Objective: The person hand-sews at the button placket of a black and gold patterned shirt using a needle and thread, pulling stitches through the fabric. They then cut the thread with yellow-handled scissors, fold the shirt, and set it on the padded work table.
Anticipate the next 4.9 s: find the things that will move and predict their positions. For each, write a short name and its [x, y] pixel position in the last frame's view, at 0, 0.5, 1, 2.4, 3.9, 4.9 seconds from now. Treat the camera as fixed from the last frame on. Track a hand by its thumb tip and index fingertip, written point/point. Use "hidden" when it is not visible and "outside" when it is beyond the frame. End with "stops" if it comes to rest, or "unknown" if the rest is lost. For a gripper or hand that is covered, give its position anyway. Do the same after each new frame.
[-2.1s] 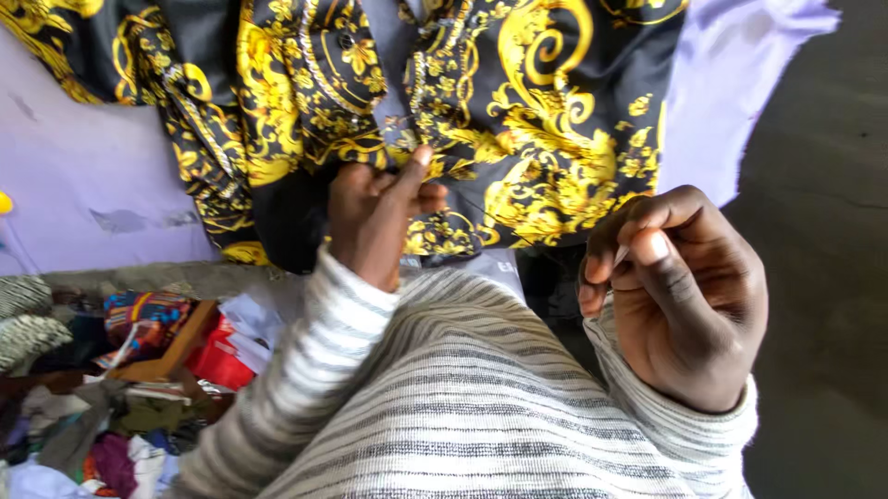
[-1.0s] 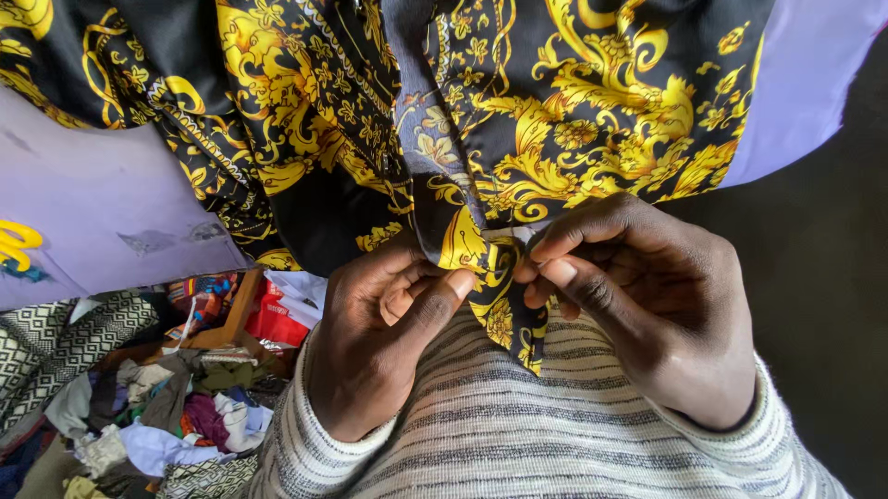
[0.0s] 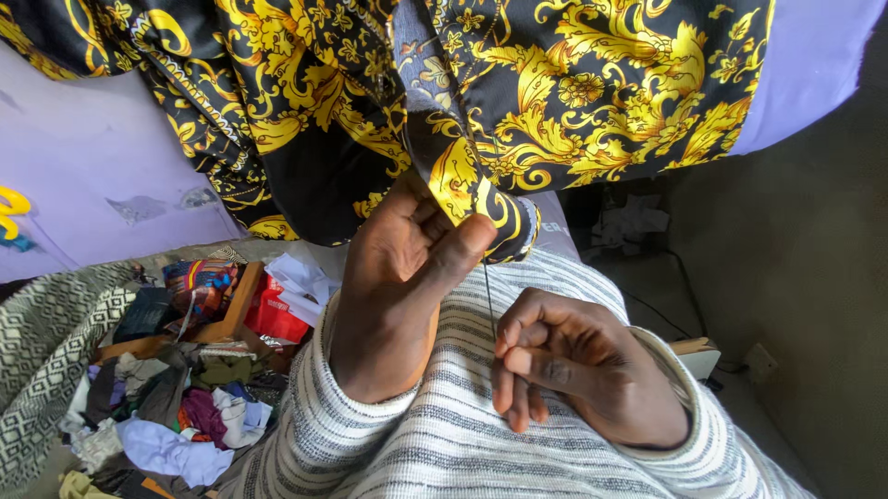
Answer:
black and gold patterned shirt: [416, 97] [418, 99] [422, 108] [422, 116] [416, 114] [418, 107]
sewing needle with black thread: [499, 349] [576, 264] [518, 230] [504, 244] [491, 239] [488, 232]
left hand: [481, 231]/[481, 180] [462, 233]/[480, 214] [460, 248]/[480, 223] [458, 259]/[480, 231] [441, 249]/[465, 225] [446, 244]/[467, 220]
right hand: [521, 357]/[511, 355] [601, 276]/[594, 256] [549, 240]/[548, 238] [533, 255]/[524, 242] [524, 254]/[516, 243] [510, 233]/[502, 228]

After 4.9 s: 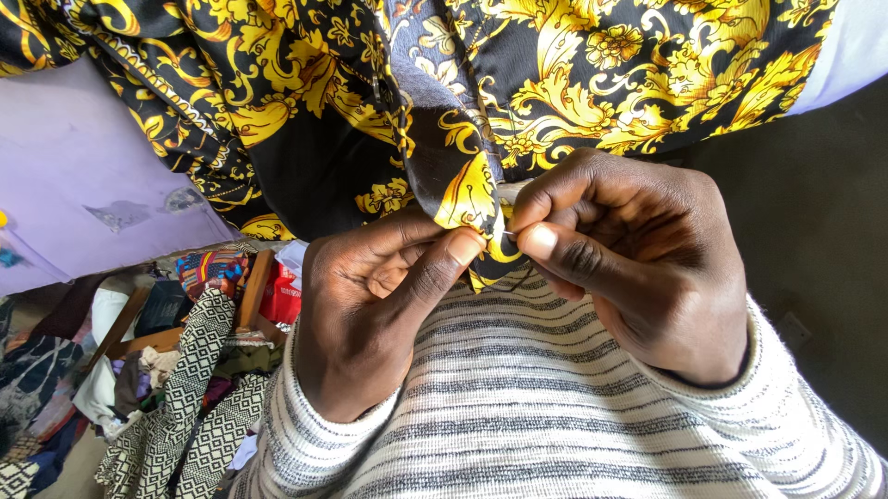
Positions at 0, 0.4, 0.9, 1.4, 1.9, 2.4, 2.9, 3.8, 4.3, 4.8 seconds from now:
sewing needle with black thread: [506, 234] [506, 240] [507, 232] [499, 245] [500, 247] [503, 244] [493, 249] [496, 239] [487, 225] [457, 227]
left hand: [459, 249]/[481, 220] [467, 266]/[484, 230] [466, 253]/[486, 222] [461, 264]/[481, 235] [464, 271]/[479, 242] [469, 267]/[482, 250] [467, 277]/[478, 258] [464, 261]/[464, 255] [452, 252]/[458, 236] [458, 260]/[454, 251]
right hand: [532, 236]/[522, 229] [531, 241]/[520, 238] [540, 232]/[525, 230] [533, 244]/[518, 242] [524, 247]/[519, 249] [521, 240]/[523, 244] [509, 243]/[511, 244] [519, 260]/[511, 249] [504, 227]/[506, 209] [476, 241]/[479, 219]

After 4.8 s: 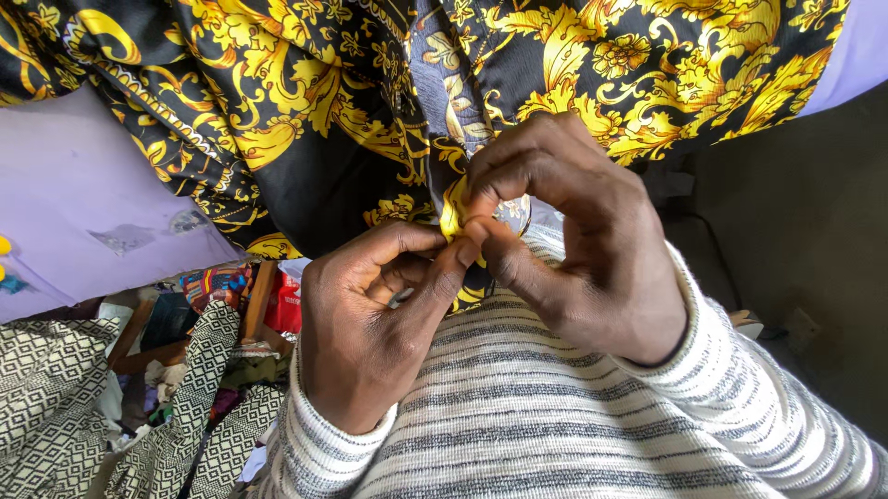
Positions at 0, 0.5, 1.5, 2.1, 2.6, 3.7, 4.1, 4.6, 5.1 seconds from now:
sewing needle with black thread: [465, 227] [476, 189] [639, 80] [773, 27] [569, 219] [486, 236] [488, 243] [475, 252] [509, 257]
left hand: [466, 260]/[461, 251] [475, 252]/[470, 249] [477, 280]/[481, 270] [474, 289]/[466, 294] [468, 302]/[456, 281] [461, 273]/[477, 238] [470, 268]/[484, 247] [461, 251]/[462, 260] [471, 242]/[469, 253]
right hand: [484, 240]/[486, 218] [495, 197]/[494, 202] [693, 73]/[657, 95] [779, 42]/[752, 52] [597, 202]/[590, 202] [513, 231]/[503, 215] [509, 240]/[509, 228] [516, 253]/[492, 237] [515, 278]/[525, 263]

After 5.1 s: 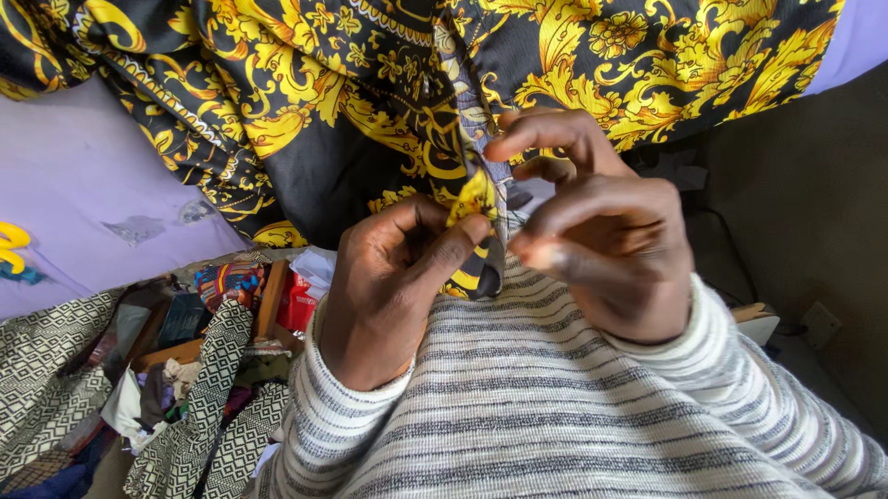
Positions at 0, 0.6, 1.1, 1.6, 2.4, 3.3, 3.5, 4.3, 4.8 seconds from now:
black and gold patterned shirt: [423, 94] [418, 88] [419, 85] [422, 86] [423, 83] [426, 89] [425, 85] [425, 78] [430, 77]
sewing needle with black thread: [511, 243] hidden hidden hidden [630, 294] [589, 178] [553, 175] [527, 189] [531, 187]
left hand: [474, 232]/[473, 243] [462, 219]/[454, 233] [495, 253]/[478, 243] [442, 162]/[444, 184] [457, 162]/[478, 159] [499, 203]/[506, 182] [490, 206]/[497, 184] [485, 204]/[490, 170] [488, 201]/[492, 173]
right hand: [516, 263]/[526, 248] [861, 321]/[847, 321] outside/[884, 162] [880, 267]/[874, 286] [655, 289]/[641, 293] [621, 185]/[616, 181] [575, 197]/[576, 184] [560, 202]/[548, 187] [560, 194]/[547, 178]

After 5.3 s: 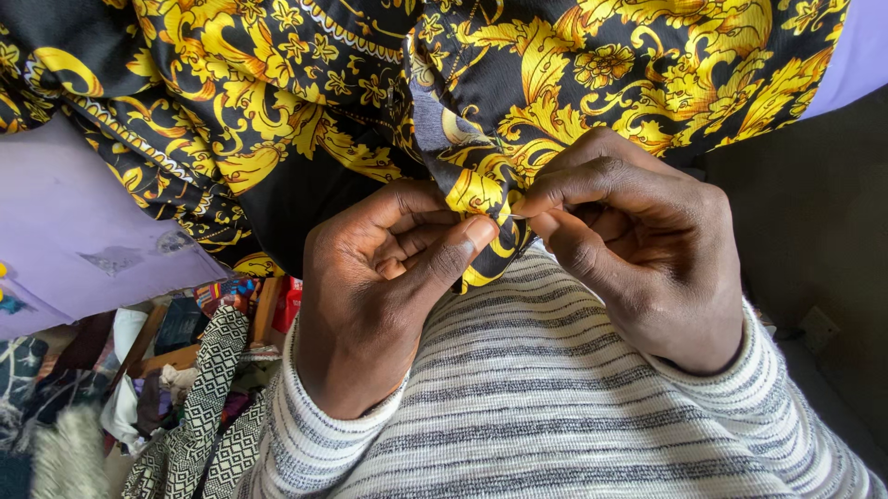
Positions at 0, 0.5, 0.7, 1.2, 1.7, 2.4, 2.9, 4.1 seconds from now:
left hand: [475, 232]/[479, 209] [479, 233]/[482, 212] [480, 231]/[483, 215] [488, 238]/[490, 222] [473, 244]/[476, 216] [472, 243]/[474, 218] [469, 242]/[474, 228] [496, 246]/[503, 227]
right hand: [546, 224]/[534, 215] [541, 225]/[533, 217] [544, 221]/[532, 218] [548, 230]/[536, 221] [546, 240]/[530, 219] [541, 240]/[526, 226] [544, 238]/[526, 219] [536, 223]/[565, 204]

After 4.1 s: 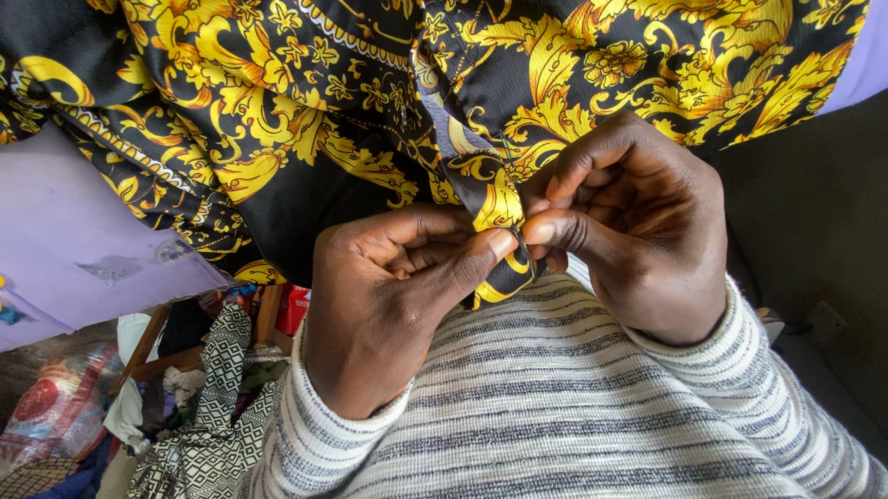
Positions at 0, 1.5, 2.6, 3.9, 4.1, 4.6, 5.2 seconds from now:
sewing needle with black thread: [520, 230] [506, 223] hidden [505, 242] [499, 243] [510, 240] [508, 241]
left hand: [498, 247]/[505, 227] [508, 244]/[503, 229] [473, 246]/[472, 225] [472, 248]/[483, 238] [472, 245]/[474, 243] [474, 249]/[472, 254] [478, 240]/[479, 256]
right hand: [538, 222]/[567, 203] [513, 213]/[522, 214] [809, 89]/[807, 79] [556, 205]/[514, 215] [562, 214]/[514, 215] [539, 212]/[530, 209] [542, 220]/[522, 212]

